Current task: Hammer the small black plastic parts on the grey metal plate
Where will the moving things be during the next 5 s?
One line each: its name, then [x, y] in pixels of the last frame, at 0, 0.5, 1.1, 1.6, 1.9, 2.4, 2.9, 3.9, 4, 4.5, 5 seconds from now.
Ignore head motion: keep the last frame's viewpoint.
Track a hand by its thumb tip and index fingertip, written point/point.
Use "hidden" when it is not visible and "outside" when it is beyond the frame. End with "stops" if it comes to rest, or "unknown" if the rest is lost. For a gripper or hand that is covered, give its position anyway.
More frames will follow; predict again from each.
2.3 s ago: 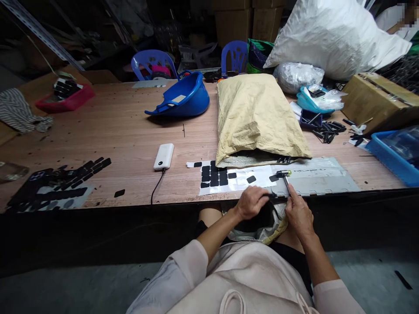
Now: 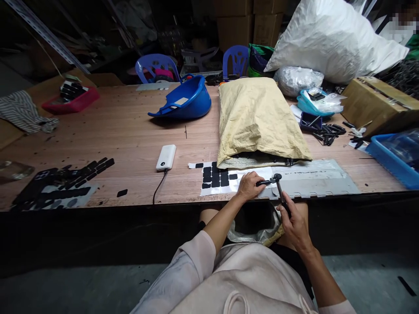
small hammer with yellow tip: [281, 192] [275, 192] [290, 186] [289, 187] [289, 186] [288, 186] [287, 186] [279, 193] [278, 192] [275, 192] [287, 187]
slim black plastic part: [264, 182] [263, 182] [265, 182] [265, 184] [262, 219] hidden hidden hidden hidden hidden hidden
slim black plastic part: hidden hidden hidden hidden hidden hidden [272, 161] [264, 182] [264, 182] [263, 182] [265, 178]
left hand: [264, 185]/[265, 181] [264, 185]/[265, 181] [265, 184]/[264, 182] [266, 188]/[266, 186] [262, 221]/[262, 217] [276, 168]/[275, 167] [272, 165]/[269, 165] [264, 185]/[264, 181] [264, 185]/[264, 181] [264, 185]/[264, 181] [263, 180]/[263, 180]
right hand: [280, 207]/[282, 191] [276, 208]/[275, 192] [291, 201]/[292, 188] [291, 201]/[291, 188] [290, 202]/[291, 188] [290, 202]/[290, 188] [290, 203]/[290, 189] [281, 205]/[281, 191] [280, 206]/[280, 192] [277, 207]/[275, 192] [289, 201]/[289, 189]

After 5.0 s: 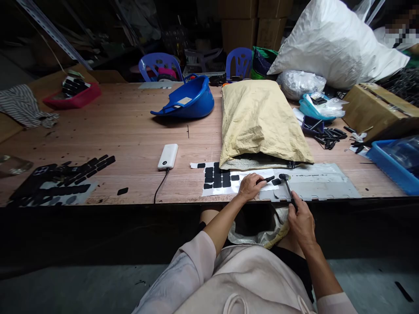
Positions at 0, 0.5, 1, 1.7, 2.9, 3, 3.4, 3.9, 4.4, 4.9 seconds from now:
small hammer with yellow tip: [289, 189] [287, 189] [287, 189] [286, 189] [285, 189] [286, 190] [290, 191] [286, 194] [280, 195] [292, 189]
slim black plastic part: [266, 180] [267, 179] [267, 218] hidden hidden hidden hidden hidden hidden hidden
slim black plastic part: hidden hidden hidden hidden [262, 174] [266, 182] stops
left hand: [264, 182]/[264, 182] [262, 180]/[263, 183] [268, 217]/[268, 214] [276, 189]/[278, 190] [265, 177]/[262, 175] [267, 185]/[264, 182] stops
right hand: [291, 204]/[291, 192] [290, 205]/[289, 192] [290, 205]/[289, 192] [290, 206]/[289, 192] [290, 206]/[289, 191] [290, 205]/[289, 191] [290, 205]/[290, 193] [286, 208]/[286, 194] [281, 208]/[279, 194] [295, 204]/[293, 191]

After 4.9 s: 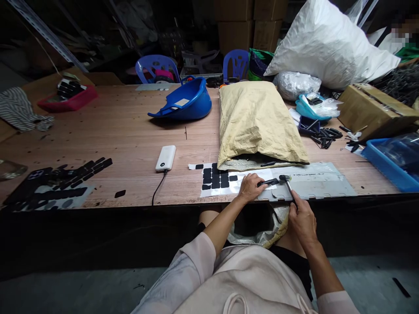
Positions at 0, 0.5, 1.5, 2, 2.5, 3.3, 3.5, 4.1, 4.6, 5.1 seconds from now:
small hammer with yellow tip: [289, 188] [285, 189] [285, 189] [284, 190] [285, 191] [270, 196] [280, 192] [287, 190] stops
slim black plastic part: hidden hidden [269, 164] [265, 176] [263, 184] [261, 184] [265, 184] [266, 181] [266, 194] [262, 221]
left hand: [265, 185]/[265, 183] [265, 184]/[264, 184] [270, 167]/[269, 166] [266, 178]/[264, 176] [265, 188]/[264, 184] [266, 187]/[265, 184] [266, 188]/[265, 184] [262, 181]/[263, 184] [267, 196]/[265, 196] [265, 221]/[265, 218]
right hand: [292, 203]/[290, 190] [289, 204]/[288, 191] [288, 205]/[287, 191] [287, 205]/[287, 191] [286, 208]/[286, 194] [275, 210]/[273, 196] [281, 206]/[281, 192] [289, 204]/[290, 193] stops

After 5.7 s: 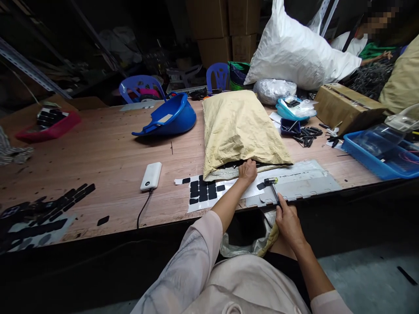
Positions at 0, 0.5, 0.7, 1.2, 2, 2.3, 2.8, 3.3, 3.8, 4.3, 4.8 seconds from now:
small hammer with yellow tip: [274, 192] [275, 192] [276, 191] [272, 197] [266, 198] [282, 191] stops
left hand: [255, 168]/[255, 167] [255, 189]/[254, 188] [255, 192]/[255, 187] [254, 192]/[254, 188] [254, 192]/[254, 188] [251, 187]/[252, 187] [245, 181]/[246, 190] [249, 186]/[250, 192] [249, 237]/[251, 231] [247, 164]/[245, 162] [248, 190]/[248, 187]
right hand: [278, 207]/[278, 194] [278, 206]/[277, 194] [278, 205]/[279, 193] [274, 212]/[273, 198] [269, 212]/[267, 199] [285, 205]/[285, 193] stops

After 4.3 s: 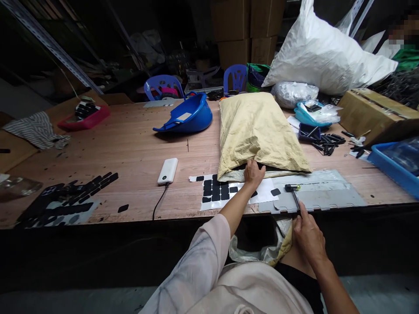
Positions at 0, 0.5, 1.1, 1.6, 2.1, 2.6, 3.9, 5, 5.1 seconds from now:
small hammer with yellow tip: [295, 198] [296, 200] [283, 205] [278, 208] [283, 203] [297, 195] [296, 195] [291, 201] [285, 203]
left hand: [262, 168]/[260, 166] [261, 195]/[261, 192] [265, 198]/[265, 195] [265, 198]/[265, 194] [266, 198]/[265, 193] [267, 197]/[264, 193] [254, 169]/[251, 167] [266, 198]/[265, 194] [266, 198]/[265, 194]
right hand: [298, 217]/[299, 203] [297, 216]/[299, 203] [287, 221]/[286, 206] [281, 224]/[280, 209] [286, 218]/[286, 205] [298, 209]/[302, 201] [298, 211]/[300, 200] [293, 219]/[293, 205] [289, 219]/[287, 205]

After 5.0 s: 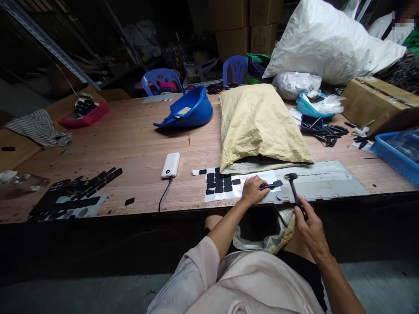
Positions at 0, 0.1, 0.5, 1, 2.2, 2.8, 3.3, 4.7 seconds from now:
small hammer with yellow tip: [294, 191] [288, 193] [284, 196] [288, 193] [296, 187] [296, 187] [296, 186] [289, 194]
left hand: [268, 189]/[268, 185] [269, 189]/[268, 186] [269, 189]/[268, 185] [269, 189]/[268, 185] [263, 235]/[264, 231] [264, 157]/[261, 158] [258, 163]/[257, 164] [269, 188]/[269, 185]
right hand: [296, 208]/[296, 195] [291, 208]/[290, 195] [287, 211]/[285, 197] [291, 207]/[290, 194] [300, 202]/[301, 190] [300, 203]/[300, 190] [300, 203]/[300, 190] [290, 202]/[287, 189]

